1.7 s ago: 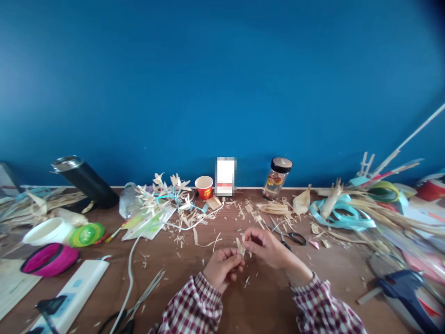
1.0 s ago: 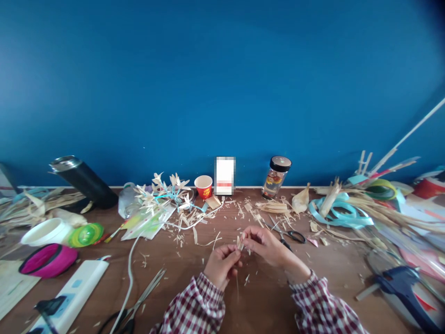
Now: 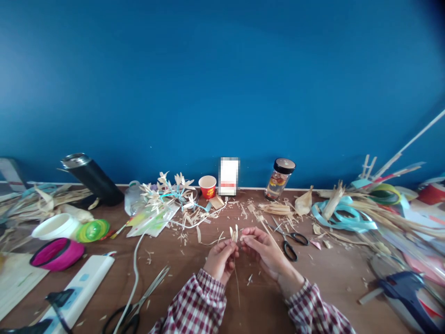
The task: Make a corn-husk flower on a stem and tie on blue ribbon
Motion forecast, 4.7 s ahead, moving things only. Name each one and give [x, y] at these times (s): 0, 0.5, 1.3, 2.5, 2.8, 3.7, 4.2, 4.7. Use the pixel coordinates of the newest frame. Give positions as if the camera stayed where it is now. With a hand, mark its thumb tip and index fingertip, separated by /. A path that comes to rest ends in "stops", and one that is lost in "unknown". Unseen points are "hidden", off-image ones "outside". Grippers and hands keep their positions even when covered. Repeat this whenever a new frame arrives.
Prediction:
corn-husk flower on a thin stem: [234, 236] [234, 235] [237, 237] [237, 238] [236, 238] [237, 239] [238, 239] [241, 245]
left hand: [238, 241]/[236, 243] [237, 241]/[235, 243] [241, 243]/[240, 243] [239, 242]/[239, 246] [238, 242]/[238, 245] [240, 243]/[239, 247] [240, 244]/[240, 250] [245, 247]/[245, 256]
right hand: [246, 236]/[245, 233] [243, 241]/[245, 241] [241, 240]/[248, 239] [243, 241]/[247, 236] [242, 242]/[240, 241] [244, 243]/[244, 247] [251, 236]/[243, 235] [250, 238]/[240, 244]

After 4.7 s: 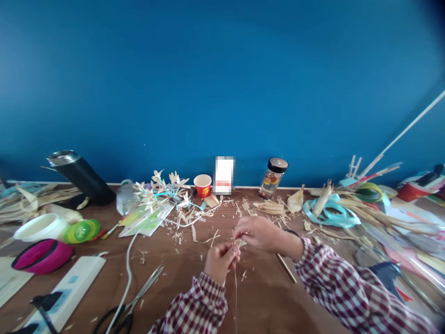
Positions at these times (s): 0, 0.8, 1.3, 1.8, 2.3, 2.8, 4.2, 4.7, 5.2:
corn-husk flower on a thin stem: [236, 242] [236, 245] [236, 244] [232, 236] [234, 238] [239, 242] [233, 237] [235, 237] [241, 235]
left hand: [239, 244]/[239, 252] [240, 244]/[239, 251] [240, 244]/[240, 253] [233, 240]/[232, 243] [235, 242]/[234, 245] [238, 245]/[238, 247] [235, 241]/[235, 244] [237, 243]/[237, 244] [244, 241]/[243, 240]
right hand: [244, 234]/[235, 241] [242, 237]/[238, 244] [242, 238]/[239, 246] [248, 231]/[245, 225] [245, 236]/[240, 231] [243, 234]/[242, 238] [244, 237]/[241, 230] [238, 243]/[236, 242] [245, 239]/[242, 238]

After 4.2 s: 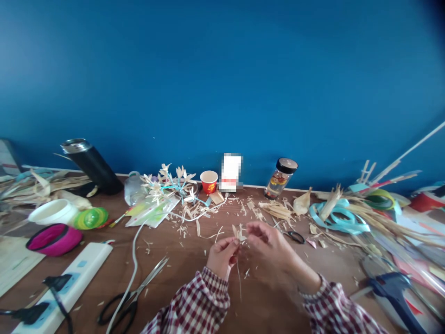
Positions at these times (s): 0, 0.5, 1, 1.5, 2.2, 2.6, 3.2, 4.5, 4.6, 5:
right hand: [250, 235]/[247, 228] [244, 240]/[241, 239] [250, 237]/[247, 236] [250, 238]/[248, 239] [248, 240]/[248, 242] [250, 240]/[246, 239] [256, 239]/[250, 239] stops

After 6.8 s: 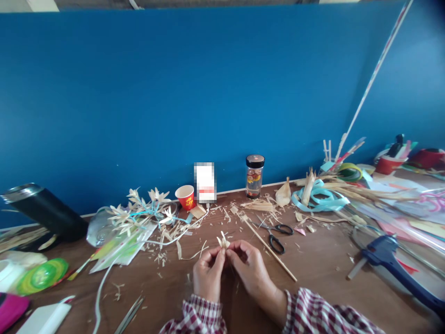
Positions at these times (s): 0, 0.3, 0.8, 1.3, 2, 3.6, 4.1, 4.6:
corn-husk flower on a thin stem: [224, 243] [223, 243] [226, 242] [226, 242] [216, 244] [215, 291] [213, 284] [211, 276]
left hand: [225, 250]/[225, 249] [226, 249]/[226, 248] [229, 251]/[230, 247] [227, 250]/[228, 247] [221, 248]/[219, 250] [211, 302]/[223, 303] unknown
right hand: [228, 250]/[226, 251] [228, 248]/[227, 252] [229, 248]/[230, 253] [230, 247]/[230, 253] [274, 230]/[272, 230] [198, 238]/[194, 243] [167, 240]/[169, 237] [169, 229]/[170, 226]

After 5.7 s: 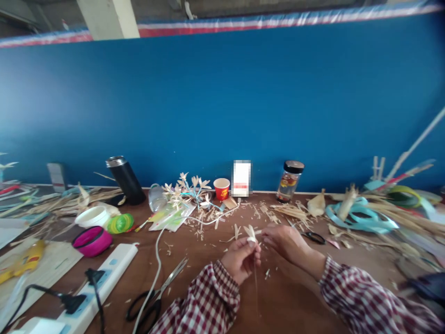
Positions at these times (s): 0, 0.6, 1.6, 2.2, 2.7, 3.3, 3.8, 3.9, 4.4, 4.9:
corn-husk flower on a thin stem: [251, 236] [251, 232] [261, 241] [264, 241] [263, 241] [265, 237] stops
left hand: [256, 243]/[255, 246] [254, 237]/[251, 241] [264, 247]/[262, 250] [265, 249]/[263, 250] [264, 249]/[262, 251] [269, 251]/[264, 246] [275, 258]/[274, 260] [274, 258]/[273, 261] [272, 258]/[272, 270] [273, 260]/[274, 272]

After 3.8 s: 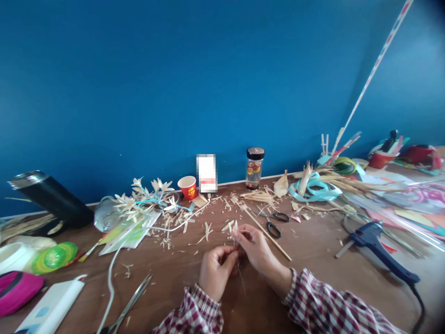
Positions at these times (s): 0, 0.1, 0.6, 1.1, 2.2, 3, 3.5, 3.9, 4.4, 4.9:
corn-husk flower on a thin stem: [234, 230] [234, 230] [235, 230] [234, 230] [233, 230] [229, 234] [228, 236] [226, 237] stops
left hand: [240, 251]/[241, 252] [239, 251]/[241, 253] [238, 251]/[239, 263] [239, 253]/[241, 264] [240, 254]/[241, 268] [232, 245]/[230, 243] [230, 244]/[229, 243] [228, 242]/[228, 244] [228, 242]/[227, 247] [228, 242]/[224, 243]
right hand: [233, 231]/[236, 237] [233, 232]/[236, 237] [234, 231]/[236, 239] [235, 233]/[236, 241] [234, 234]/[236, 241] [230, 238]/[232, 243] [230, 240]/[230, 240] [231, 242]/[229, 239] [280, 257]/[277, 255] [346, 247]/[345, 249]

